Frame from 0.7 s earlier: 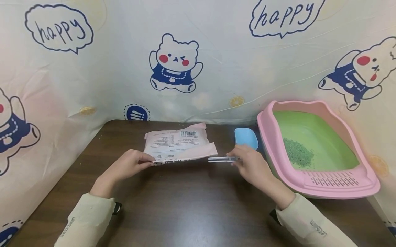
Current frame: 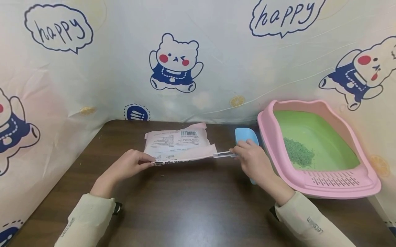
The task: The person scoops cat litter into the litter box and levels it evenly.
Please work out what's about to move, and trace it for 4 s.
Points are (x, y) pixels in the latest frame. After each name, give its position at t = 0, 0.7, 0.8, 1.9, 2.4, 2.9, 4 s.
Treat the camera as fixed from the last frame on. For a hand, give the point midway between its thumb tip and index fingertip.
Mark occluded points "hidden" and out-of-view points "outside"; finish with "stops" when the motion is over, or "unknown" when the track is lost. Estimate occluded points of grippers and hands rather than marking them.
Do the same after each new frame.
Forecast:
pale blue sealing clip: (228, 154) (221, 154) (221, 155) (211, 157) (202, 157) (192, 159) (180, 172)
right hand: (229, 153) (225, 153) (223, 153) (208, 156) (198, 157) (189, 158) (180, 173)

